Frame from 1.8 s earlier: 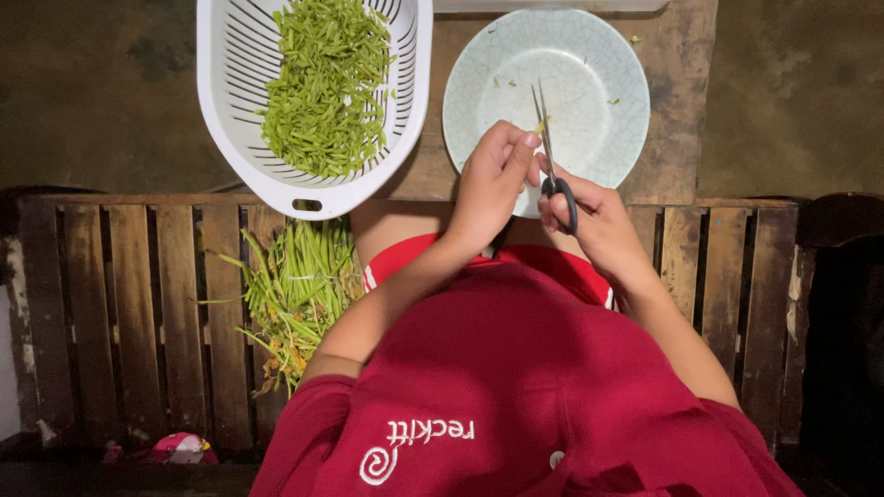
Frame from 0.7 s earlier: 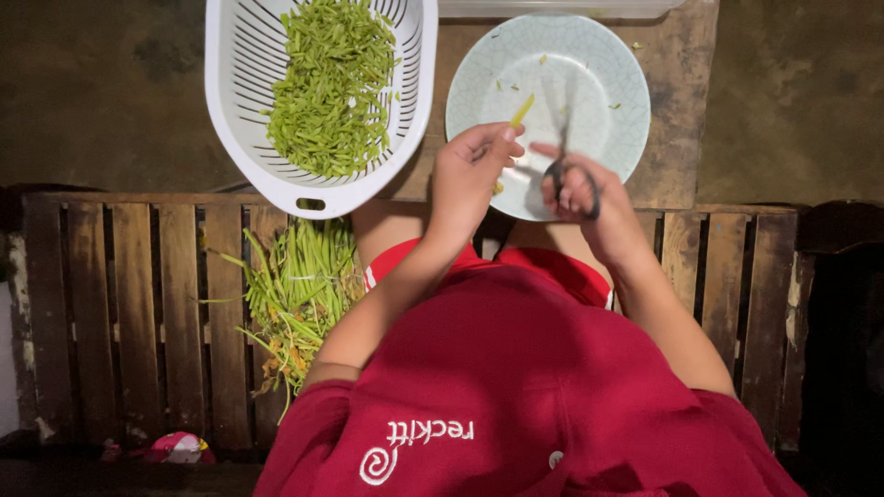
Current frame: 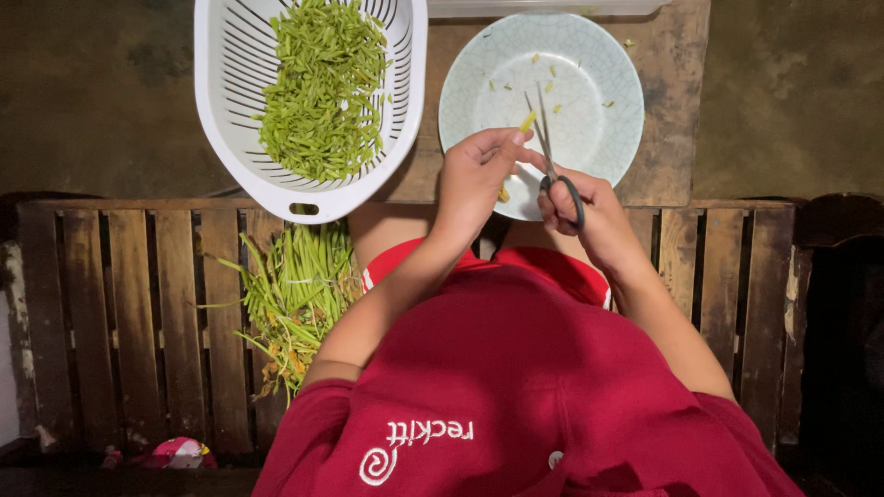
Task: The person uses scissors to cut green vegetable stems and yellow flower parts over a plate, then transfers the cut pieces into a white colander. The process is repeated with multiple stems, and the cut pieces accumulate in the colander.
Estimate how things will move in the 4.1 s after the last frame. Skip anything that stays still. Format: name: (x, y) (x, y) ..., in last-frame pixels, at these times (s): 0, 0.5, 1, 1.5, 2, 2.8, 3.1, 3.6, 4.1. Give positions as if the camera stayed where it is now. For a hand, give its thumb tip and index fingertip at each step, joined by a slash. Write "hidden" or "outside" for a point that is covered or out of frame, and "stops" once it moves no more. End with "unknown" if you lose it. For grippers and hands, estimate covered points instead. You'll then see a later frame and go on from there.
black-handled scissors: (550, 166) (550, 167) (553, 166) (579, 124) (602, 110) (548, 158) (553, 158) (593, 121) (595, 111)
thin green stem with wilted orange flower: (521, 133) (522, 132) (522, 131) (535, 145) (535, 155) (533, 122) (530, 121) (541, 139) (530, 139)
left hand: (519, 138)/(531, 137) (518, 137)/(515, 137) (520, 134)/(519, 134) (532, 149)/(526, 144) (525, 166)/(528, 163) (527, 131)/(532, 134) (522, 129)/(528, 133) (532, 145)/(534, 138) (525, 152)/(528, 147)
right hand: (558, 186)/(528, 162) (553, 187)/(533, 159) (562, 186)/(534, 161) (547, 150)/(554, 120) (548, 135)/(570, 108) (547, 185)/(530, 147) (557, 182)/(530, 149) (555, 144)/(565, 115) (557, 128)/(566, 98)

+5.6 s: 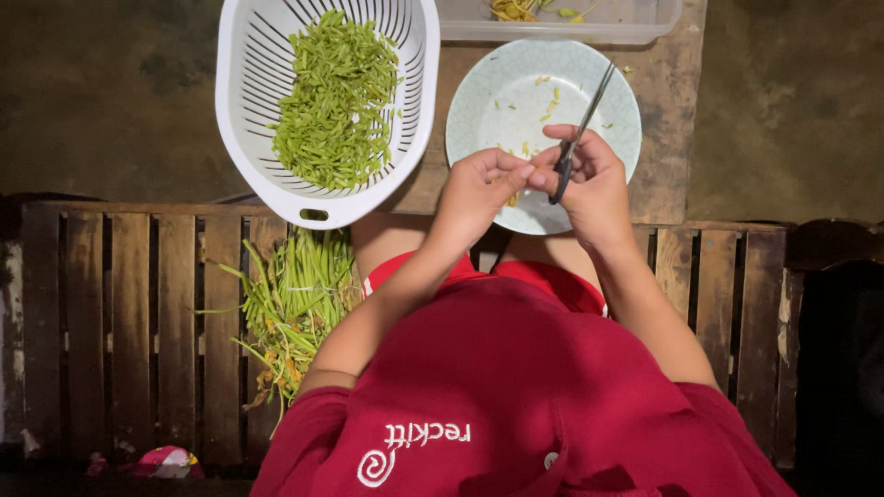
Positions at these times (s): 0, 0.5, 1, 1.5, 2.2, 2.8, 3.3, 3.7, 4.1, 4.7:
black-handled scissors: (577, 138) (599, 127) (541, 173) (541, 176) (542, 183) (577, 152) (599, 133) (563, 166) (542, 180) (541, 181)
thin green stem with wilted orange flower: (526, 171) (522, 157) (517, 151) (513, 152) (513, 156) (524, 180) (540, 168) (526, 149) (521, 151) (528, 142)
left hand: (528, 172)/(528, 172) (520, 160)/(524, 158) (522, 149)/(527, 147) (522, 146)/(521, 144) (522, 147)/(513, 143) (530, 159)/(531, 159) (525, 156)/(538, 157) (519, 148)/(512, 130) (519, 147)/(504, 132) (523, 148)/(504, 113)
right hand: (531, 175)/(547, 131) (572, 150)/(574, 121) (542, 201)/(523, 162) (532, 209)/(527, 174) (534, 214)/(525, 182) (531, 186)/(556, 135) (543, 163)/(569, 118) (560, 185)/(544, 154) (534, 212)/(525, 179) (530, 215)/(525, 178)

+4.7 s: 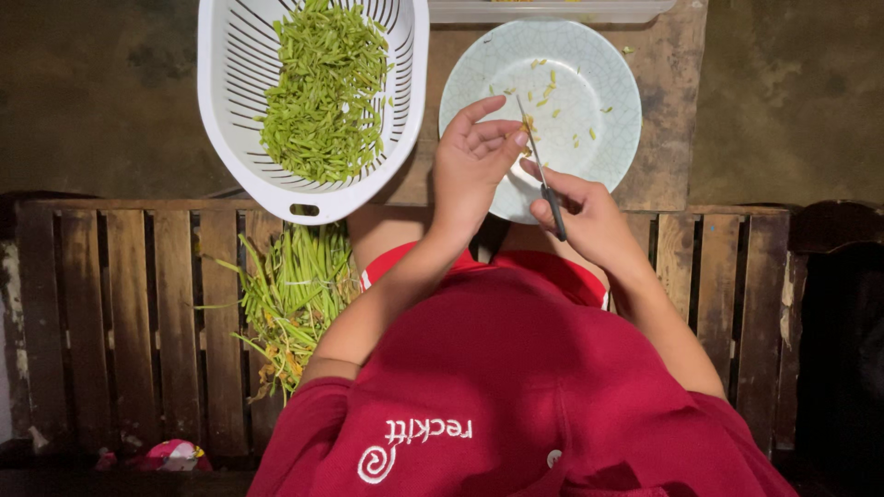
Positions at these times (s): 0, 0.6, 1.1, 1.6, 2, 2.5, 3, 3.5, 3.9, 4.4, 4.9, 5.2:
black-handled scissors: (541, 171) (541, 174) (539, 189) (539, 173) (536, 179) (539, 179) (563, 170) (583, 118) (592, 90) (581, 103) (579, 124) (584, 162)
thin green stem with wilted orange flower: (528, 131) (531, 130) (511, 123) (529, 132) (532, 131) (528, 131) (545, 140) hidden hidden hidden hidden hidden
yellow flower with short stem: hidden hidden hidden hidden hidden hidden hidden outside outside outside outside (564, 14)
left hand: (522, 137)/(502, 101) (522, 140)/(501, 99) (501, 122)/(486, 102) (522, 138)/(511, 123) (520, 137)/(511, 124) (518, 139)/(508, 123) (536, 151)/(526, 116) (564, 17)/(546, 18) outside outside outside (551, 52)/(560, 48)
right hand: (530, 207)/(525, 168) (532, 210)/(524, 169) (536, 217)/(518, 174) (528, 201)/(517, 165) (533, 206)/(515, 165) (533, 204)/(514, 180) (580, 173)/(525, 173) (560, 146)/(548, 114) (567, 117)/(557, 88) (558, 130)/(547, 100) (572, 145)/(553, 114) (584, 187)/(563, 145)

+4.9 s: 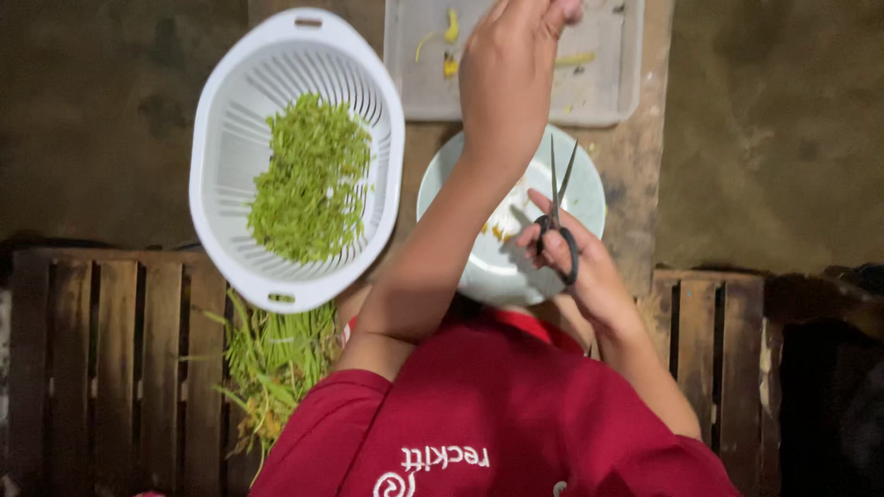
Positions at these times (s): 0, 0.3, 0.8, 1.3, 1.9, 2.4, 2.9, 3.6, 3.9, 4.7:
black-handled scissors: (555, 211) (559, 247) (537, 259) (530, 260) (532, 253) (534, 250) (524, 262) (527, 253) (524, 259) (578, 209)
yellow flower with short stem: (530, 80) (533, 142) (505, 218) (507, 219) (504, 219) (501, 219) (501, 224) (484, 230) (485, 226) (519, 237)
left hand: (566, 4)/(561, 5) (524, 165)/(533, 157) (500, 233)/(494, 234) (497, 229)/(493, 228) (502, 229)/(495, 231) (500, 230)/(494, 234) (502, 234)/(494, 230) (495, 221)/(495, 215) (494, 218)/(489, 213) (505, 247)/(508, 232)
right hand: (548, 234)/(533, 198) (558, 276)/(542, 225) (529, 283)/(520, 252) (538, 279)/(507, 257) (526, 274)/(513, 246) (528, 273)/(514, 245) (511, 287)/(508, 251) (524, 277)/(508, 251) (524, 282)/(503, 254) (529, 228)/(549, 200)

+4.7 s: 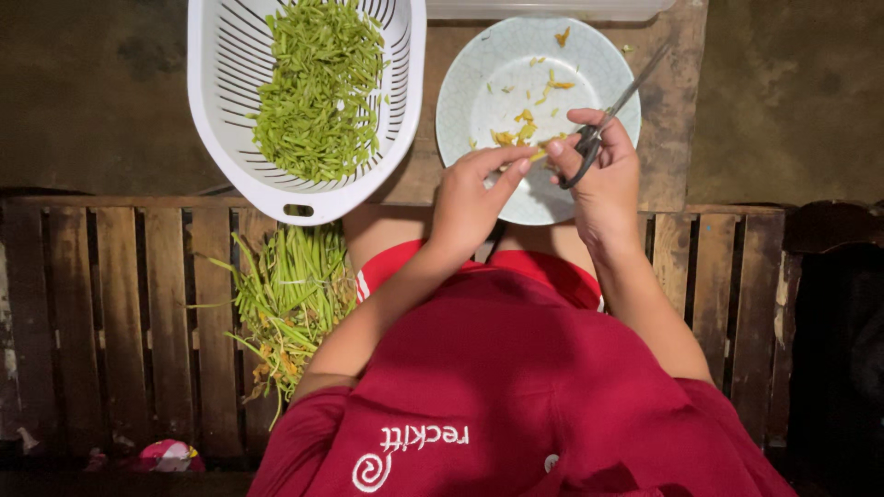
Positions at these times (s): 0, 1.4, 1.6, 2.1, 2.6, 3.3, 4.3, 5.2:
black-handled scissors: (605, 121) (558, 181) (544, 184) (538, 190) (574, 142) (602, 126) (545, 173) (557, 175)
yellow flower with short stem: (541, 150) (521, 137) (524, 140) (518, 143) (529, 158) (532, 163) (509, 143) hidden
left hand: (525, 166)/(528, 151) (516, 149)/(507, 137) (525, 150)/(516, 144) (525, 155)/(505, 146) (527, 166)/(513, 159) (534, 175)/(523, 169) (504, 139)/(501, 137) (517, 156)/(511, 134)
right hand: (551, 145)/(573, 115) (558, 201)/(531, 177) (536, 210)/(522, 182) (534, 214)/(514, 186) (546, 164)/(549, 134) (545, 160)/(565, 120) (551, 196)/(519, 171) (543, 206)/(539, 170)

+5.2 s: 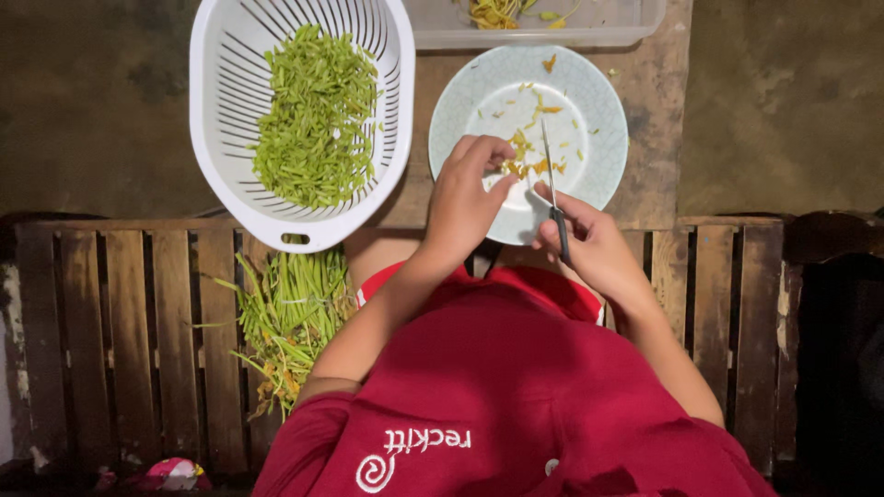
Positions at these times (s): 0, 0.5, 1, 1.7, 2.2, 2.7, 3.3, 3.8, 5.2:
black-handled scissors: (552, 193) (598, 105) (597, 99) (604, 141) (557, 192) (552, 192) (552, 194) (546, 198) (558, 177)
thick yellow-green stalk: hidden hidden hidden outside (528, 156) (522, 173) (515, 184) (510, 178) (510, 168)
left hand: (512, 176)/(507, 156) (601, 11)/outside (569, 15)/(575, 2) outside (527, 170)/(531, 173) (512, 182)/(517, 186) (515, 188)/(518, 192) (508, 181)/(511, 184) (504, 185)/(510, 186)
right hand: (539, 224)/(536, 188) (581, 129)/(570, 107) (582, 118)/(568, 100) (599, 161)/(580, 130) (554, 212)/(538, 183) (548, 211)/(534, 186) (552, 214)/(533, 185) (551, 218)/(527, 190) (565, 187)/(542, 163)

